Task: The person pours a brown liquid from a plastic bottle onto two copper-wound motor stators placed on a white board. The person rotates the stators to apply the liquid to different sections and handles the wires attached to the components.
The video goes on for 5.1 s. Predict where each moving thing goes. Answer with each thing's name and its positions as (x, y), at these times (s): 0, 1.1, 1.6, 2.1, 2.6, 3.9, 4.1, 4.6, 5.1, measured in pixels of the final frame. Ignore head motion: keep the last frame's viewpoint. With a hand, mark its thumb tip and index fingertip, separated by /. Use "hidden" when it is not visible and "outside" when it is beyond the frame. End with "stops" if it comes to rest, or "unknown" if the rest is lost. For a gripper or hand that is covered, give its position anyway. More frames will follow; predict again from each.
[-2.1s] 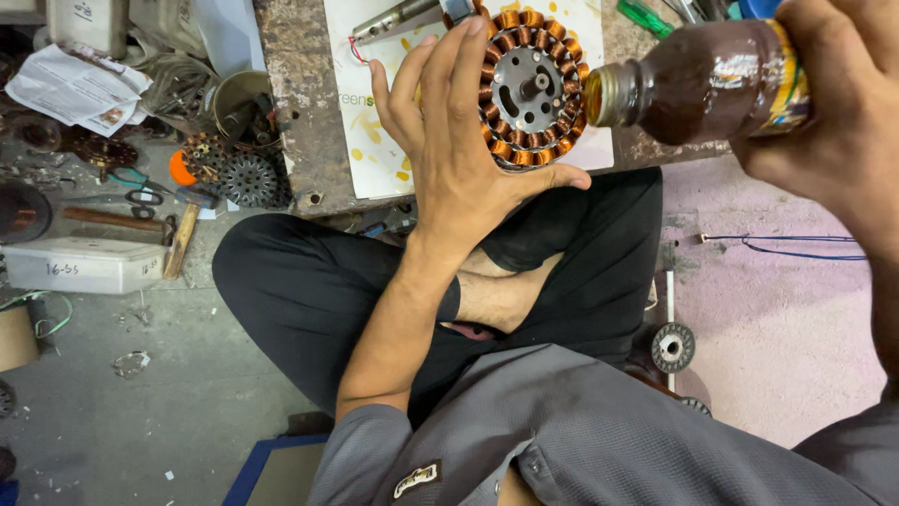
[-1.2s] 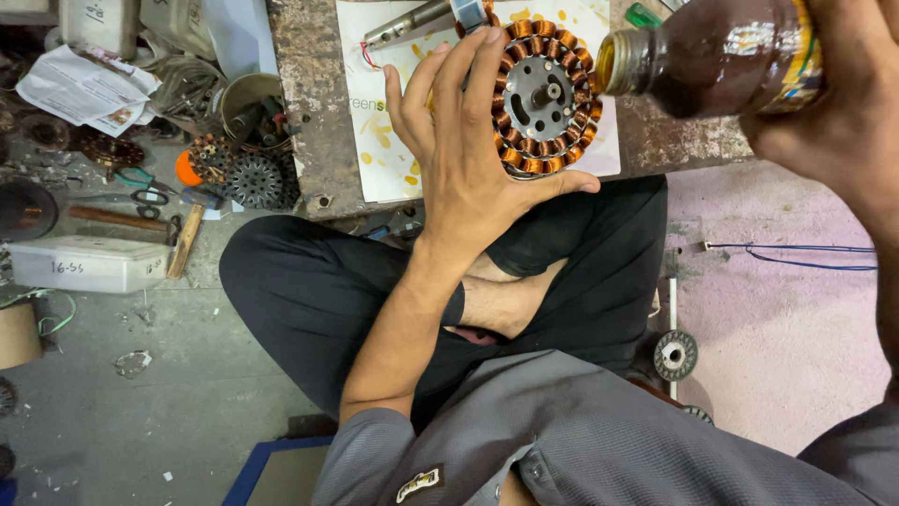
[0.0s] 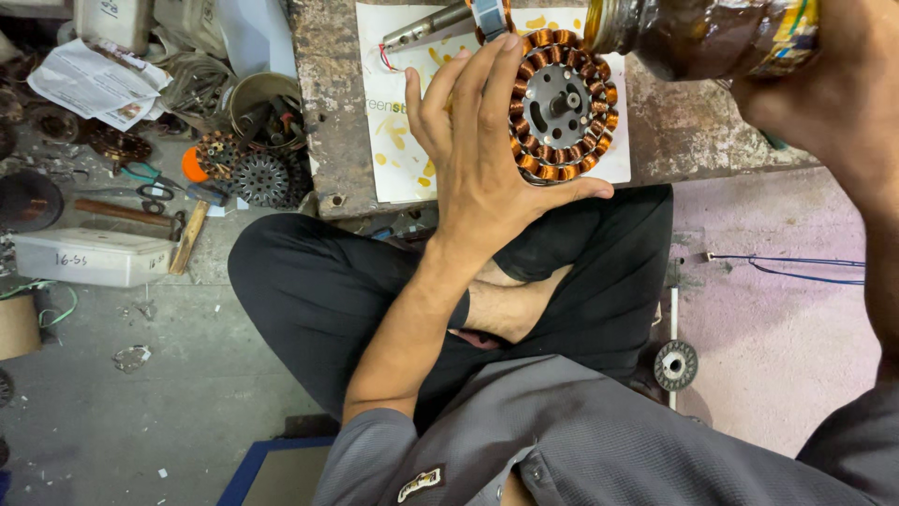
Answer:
plastic bottle of brown liquid: (723, 28) (683, 31) (681, 39) (679, 40) (685, 51) (678, 104) (685, 114) (705, 124) (697, 132)
copper-wound stator with dark rim: (559, 105) (570, 123) (567, 131) (569, 131) (573, 138) (563, 66) (565, 70) stops
left hand: (616, 191)/(510, 53) (621, 199)/(519, 57) (620, 199)/(505, 64) (620, 201)/(507, 60) (622, 203)/(511, 54) (630, 164)/(508, 41) (626, 160)/(505, 41) (627, 157)/(511, 37) (620, 142)/(505, 27)
right hand: (750, 62)/(778, 26) (737, 55)/(760, 4) (737, 62)/(758, 3) (733, 67)/outside (737, 75)/(747, 1) (739, 127)/(759, 66) (737, 126)/(759, 74) (748, 138)/(775, 85) (747, 150)/(778, 88)

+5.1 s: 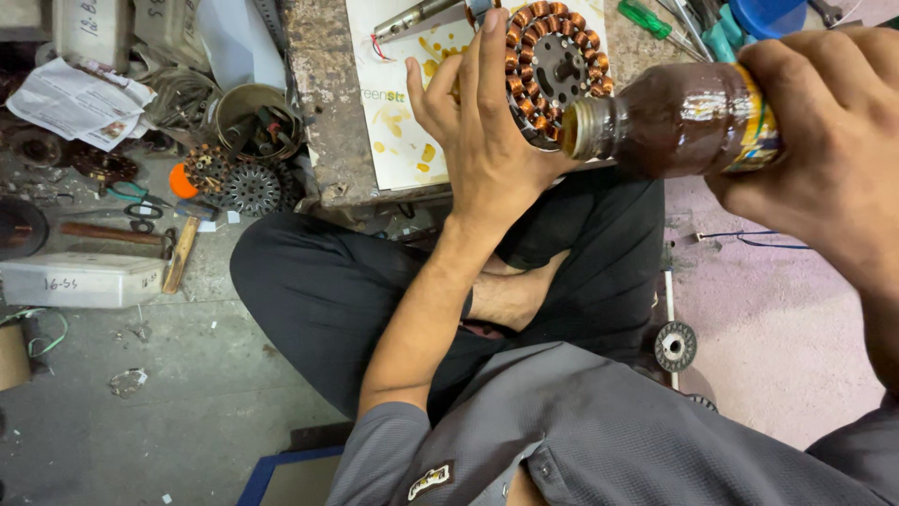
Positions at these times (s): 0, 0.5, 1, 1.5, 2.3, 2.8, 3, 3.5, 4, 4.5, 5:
plastic bottle of brown liquid: (688, 121) (711, 121) (732, 103) (741, 96) (815, 31) (814, 15) (880, 35) stops
copper-wound stator with dark rim: (556, 70) (554, 77) (558, 79) (565, 80) (613, 83) (615, 94) (632, 96) (636, 101) (636, 101) (636, 101) (604, 111)
left hand: (612, 134)/(494, 25) (612, 169)/(494, 33) (615, 173)/(502, 37) (618, 176)/(505, 37) (643, 180)/(552, 38) (624, 171)/(615, 41) (631, 174)/(628, 52) (695, 232)/(643, 97) (471, 251)/(594, 88) (569, 249)/(498, 41) (504, 133)/(439, 20)
right hand: (737, 136)/(766, 74) (745, 134)/(779, 76) (758, 128)/(788, 79) (756, 128)/(793, 73) (720, 82)/outside (683, 69)/(796, 33) (746, 102)/(884, 85) (850, 453)/outside outside (630, 188)/(704, 101) (582, 179)/(650, 78)

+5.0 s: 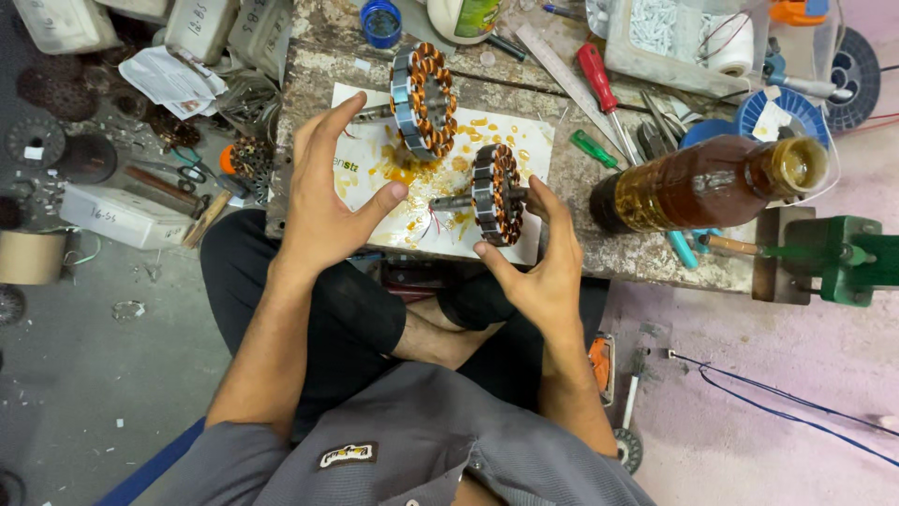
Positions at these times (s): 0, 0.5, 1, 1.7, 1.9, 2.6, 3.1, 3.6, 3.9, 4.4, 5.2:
copper-wound stator with dark rim: (497, 194) (505, 189) (551, 101) (528, 112) (528, 123) (536, 116) (546, 118) (542, 117) (542, 141) stops
copper-wound stator with blue rim: (423, 101) (423, 101) (423, 101) (423, 101) (423, 101) (423, 101) (423, 101) (438, 109) (439, 108) (436, 112) (461, 177)
left hand: (403, 190)/(355, 102) (402, 202)/(356, 114) (389, 210)/(342, 128) (421, 218)/(310, 114) (425, 228)/(305, 160) (424, 179)/(350, 101) (443, 169)/(395, 82) (444, 159)/(395, 71) (447, 168)/(393, 75) (443, 174)/(390, 56) (476, 225)/(459, 105)
right hand: (480, 245)/(536, 178) (484, 232)/(537, 190) (527, 136)/(592, 119) (514, 159)/(563, 138) (516, 170)/(554, 154) (527, 156)/(563, 141) (530, 163)/(562, 140) (528, 166)/(559, 145) (523, 189)/(550, 171) (505, 219)/(523, 204) (499, 229)/(514, 219)

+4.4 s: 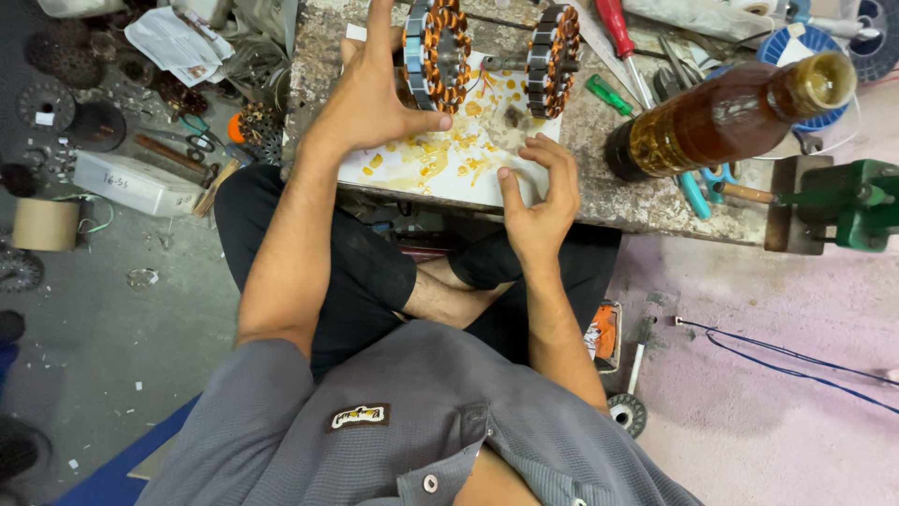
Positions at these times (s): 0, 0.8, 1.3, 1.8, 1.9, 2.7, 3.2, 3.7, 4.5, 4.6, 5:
plastic bottle of brown liquid: (723, 119) (723, 119) (723, 119) (723, 119) (723, 119) (707, 126) (678, 135) (665, 139) (610, 123) stops
copper-wound stator with blue rim: (437, 55) (456, 114) (468, 111) (474, 139) (464, 138) (467, 121) (435, 129) (448, 137) (450, 139) stops
left hand: (443, 124)/outside (473, 171)/(455, 26) (482, 166)/(475, 93) (454, 141)/(490, 115) (449, 133)/(480, 105) (468, 114)/(481, 88) (430, 111)/(435, 82) (417, 139)/(416, 113) (426, 132)/(445, 108) (424, 135)/(444, 116) (415, 127)/(443, 114)
right hand: (505, 170)/(524, 153) (499, 182)/(515, 170) (490, 191)/(506, 175) (491, 195)/(505, 181) (495, 192)/(509, 181) (634, 160)/(747, 172) (653, 149)/(753, 158) (666, 150)/(755, 164) (641, 151)/(733, 178) (576, 170)/(637, 185) (433, 141)/(454, 134)

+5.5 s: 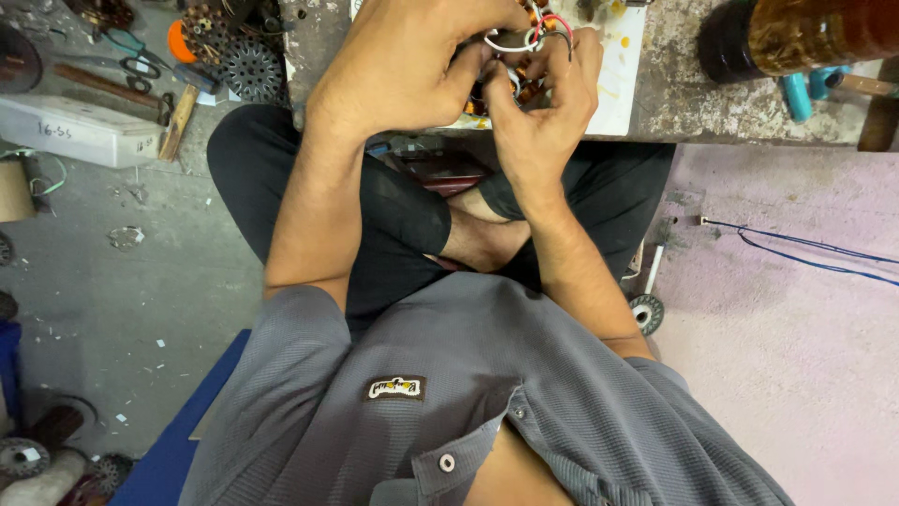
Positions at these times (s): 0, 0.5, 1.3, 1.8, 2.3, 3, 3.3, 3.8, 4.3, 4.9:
copper-wound stator with blue rim: (513, 67) (514, 43) (514, 42) (517, 50) (515, 51) (522, 36) (524, 34) (525, 32) (541, 35) (538, 33)
left hand: (476, 52)/(509, 38) (547, 46)/(557, 9) (572, 25)/(565, 17) (535, 41)/(558, 24) (550, 1)/outside (597, 19)/outside (585, 8)/outside outside outside (588, 18)/(587, 4)
right hand: (500, 68)/(530, 67) (509, 56)/(534, 36) (495, 104)/(514, 71) (507, 91)/(519, 58) (506, 93)/(522, 58) (520, 58)/(541, 37) (520, 55)/(543, 50) (516, 44)/(552, 65) (515, 85)/(546, 55) (518, 100)/(540, 52)

